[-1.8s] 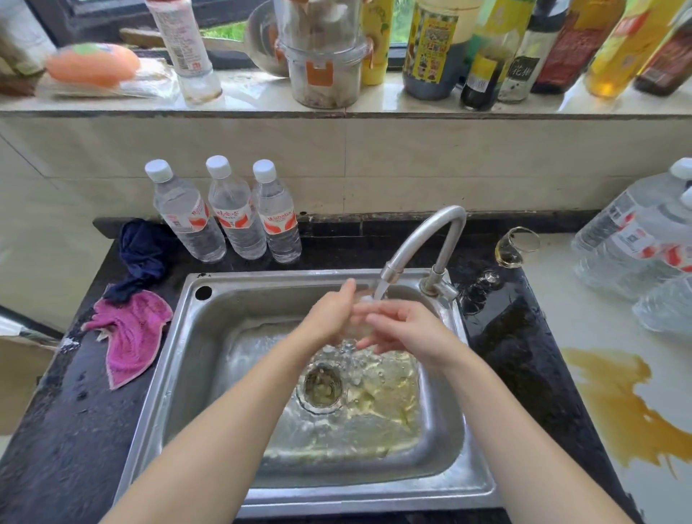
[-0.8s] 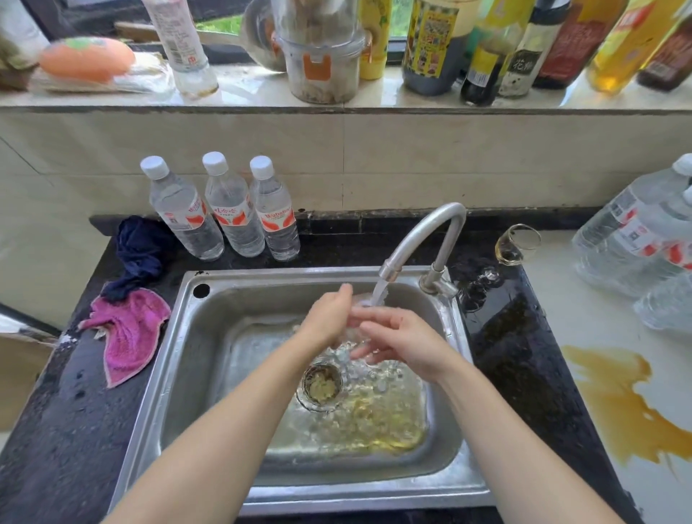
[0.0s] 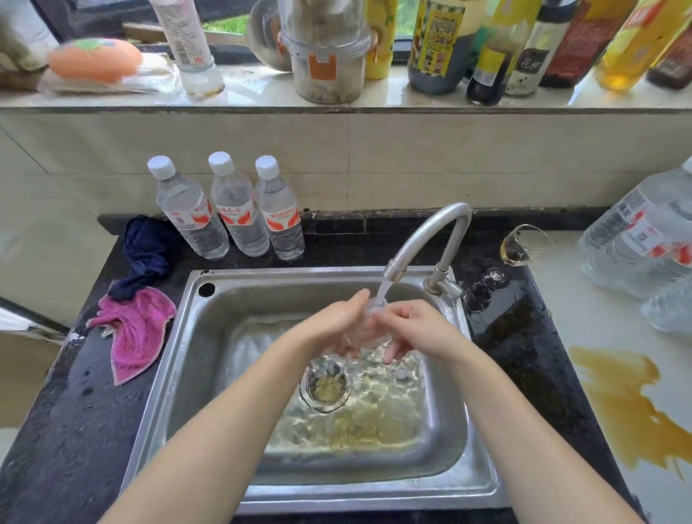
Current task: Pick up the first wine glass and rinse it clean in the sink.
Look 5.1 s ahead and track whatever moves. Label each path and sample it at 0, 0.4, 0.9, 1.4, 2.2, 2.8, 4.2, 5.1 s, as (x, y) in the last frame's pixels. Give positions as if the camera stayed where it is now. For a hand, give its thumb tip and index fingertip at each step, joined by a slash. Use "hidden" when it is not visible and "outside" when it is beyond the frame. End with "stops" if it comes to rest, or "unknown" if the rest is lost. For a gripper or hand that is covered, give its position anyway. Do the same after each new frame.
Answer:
clear wine glass: (368, 327) (370, 320) (365, 329) (365, 324) (366, 314) (368, 310) (374, 329) (379, 308)
left hand: (369, 289)/(383, 327) (370, 279)/(380, 303) (365, 286)/(371, 331) (357, 297)/(365, 329) (365, 279)/(376, 308) (356, 270)/(367, 305) (365, 296)/(364, 316) (393, 320)/(378, 288)
right hand: (370, 313)/(361, 326) (369, 302)/(360, 309) (368, 334)/(359, 338) (360, 310)/(364, 286) (373, 291)/(367, 292) (393, 304)/(383, 296) (380, 300)/(370, 318) (384, 324)/(373, 321)

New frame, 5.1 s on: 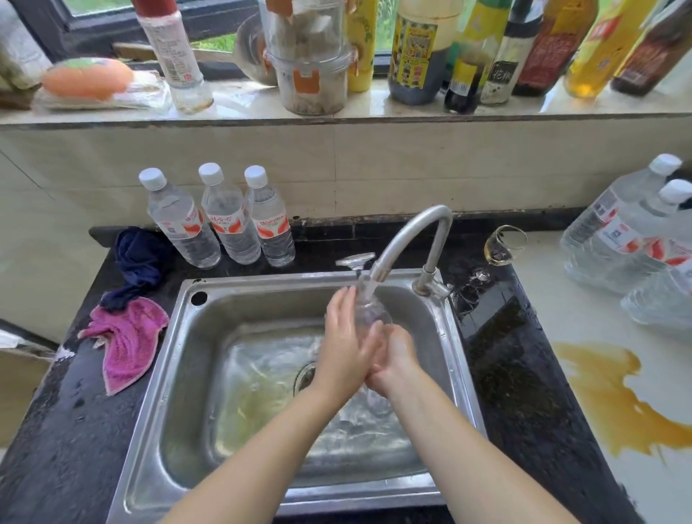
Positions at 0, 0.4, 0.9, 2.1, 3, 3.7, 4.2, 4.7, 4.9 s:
clear wine glass: (368, 309) (363, 306) (371, 313) (373, 334) (359, 337) (361, 324) (383, 307) (357, 327) (374, 325)
left hand: (381, 319)/(366, 290) (360, 285)/(383, 293) (370, 285)/(392, 303) (384, 291)/(392, 316) (376, 334)/(373, 354) (363, 301)/(370, 316) (402, 318)/(389, 286) (359, 356)/(349, 319) (371, 347)/(363, 311)
right hand: (374, 325)/(362, 321) (388, 295)/(367, 308) (377, 308)/(359, 319) (378, 319)/(359, 336) (350, 289)/(354, 292) (390, 262)/(384, 272) (402, 297)/(381, 290) (348, 317)/(338, 326) (373, 312)/(364, 314)

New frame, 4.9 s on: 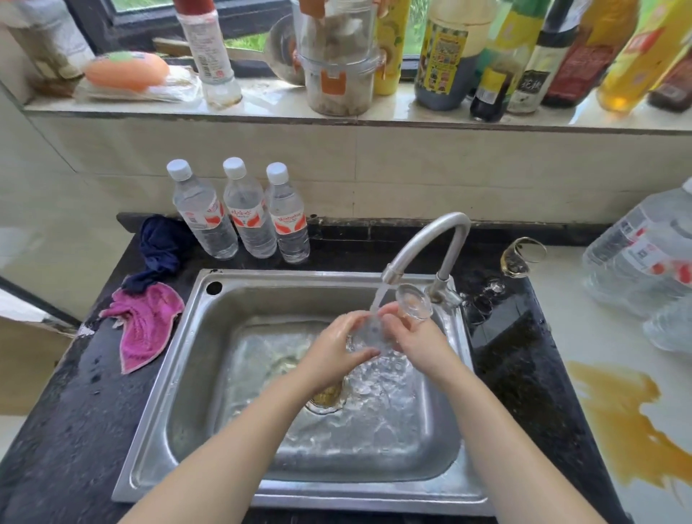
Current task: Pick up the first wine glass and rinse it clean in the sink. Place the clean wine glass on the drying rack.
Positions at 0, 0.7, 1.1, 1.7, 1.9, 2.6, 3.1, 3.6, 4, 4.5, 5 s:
clear wine glass: (383, 327) (456, 439) outside hidden hidden hidden hidden hidden hidden hidden hidden
left hand: (378, 349)/(373, 312) (379, 432)/(385, 404) outside unknown
right hand: (383, 314)/(373, 316) (444, 428)/(437, 422) outside unknown

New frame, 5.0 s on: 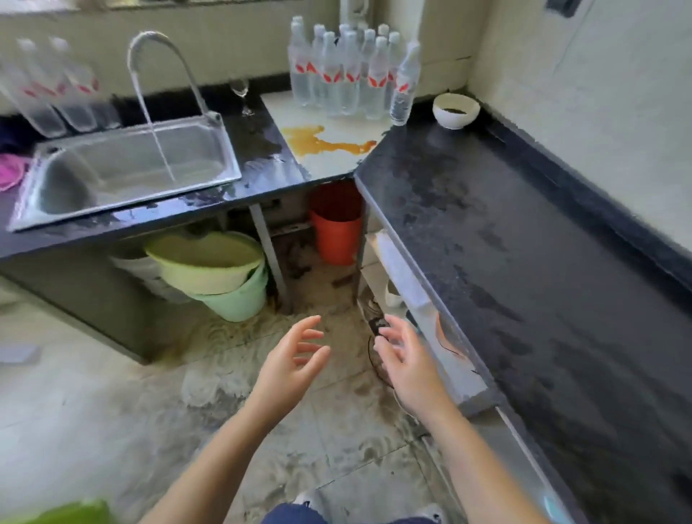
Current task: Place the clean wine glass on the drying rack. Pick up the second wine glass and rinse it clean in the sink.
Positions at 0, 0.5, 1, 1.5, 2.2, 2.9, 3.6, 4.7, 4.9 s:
clear wine glass: (242, 94) (242, 94) (242, 94) (242, 94) (223, 101) (147, 121) stops
left hand: (329, 346)/(324, 315) (183, 253)/(172, 233) (165, 164)/(161, 151) (201, 119)/(206, 114) (202, 103)/(206, 103) (132, 103)/(142, 109) (135, 99)/(148, 114) stops
right hand: (376, 336)/(380, 313) (225, 233)/(228, 220) (200, 146)/(201, 145) (223, 89)/(225, 91) (211, 80)/(213, 83) (132, 99)/(123, 100) (132, 101)/(123, 101) (135, 102)/(132, 108) (131, 104)/(122, 101)

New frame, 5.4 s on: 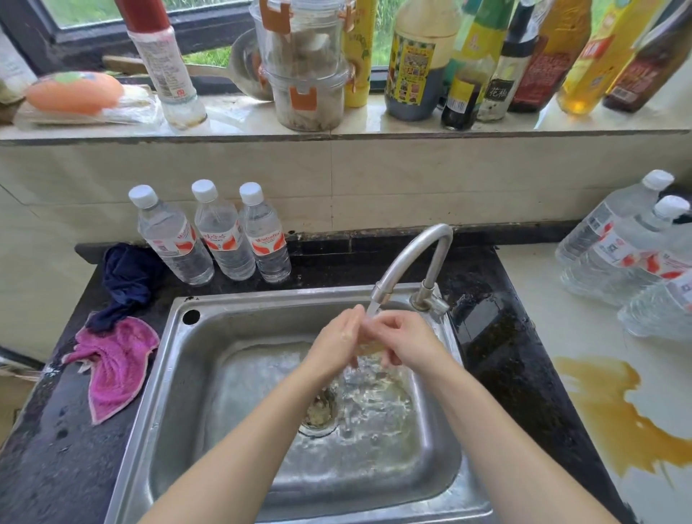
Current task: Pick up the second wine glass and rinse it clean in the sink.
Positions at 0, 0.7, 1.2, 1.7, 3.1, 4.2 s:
clear wine glass: (367, 339) (353, 336) (352, 343) (350, 341) (356, 357) (355, 354)
left hand: (357, 298)/(373, 330) (347, 300)/(354, 320) (347, 303)/(359, 343) (348, 293)/(354, 322) (355, 331)/(355, 367) (353, 307)/(359, 329)
right hand: (360, 325)/(356, 336) (348, 340)/(338, 338) (356, 350)/(360, 362) (348, 360)/(335, 354) (355, 339)/(367, 336) (360, 314)/(354, 336)

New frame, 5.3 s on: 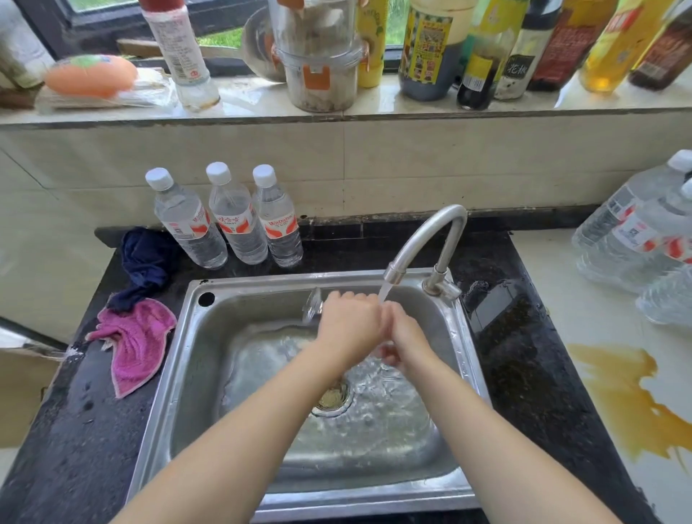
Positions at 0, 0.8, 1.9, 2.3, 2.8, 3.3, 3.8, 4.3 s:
clear wine glass: (365, 327) (384, 321) (377, 323) (372, 325) (380, 322) (369, 328) stops
left hand: (374, 310)/(362, 322) (379, 288)/(397, 310) (366, 296)/(391, 308) (366, 281)/(384, 313) (391, 313)/(390, 350) (383, 336)/(382, 335) (381, 306)/(388, 311) (382, 315)/(391, 315)
right hand: (382, 310)/(370, 324) (391, 329)/(379, 346) (395, 306)/(371, 317) (372, 303)/(358, 333) (371, 292)/(368, 292) (371, 287)/(372, 290) (418, 309)/(408, 303) (452, 296)/(446, 296)

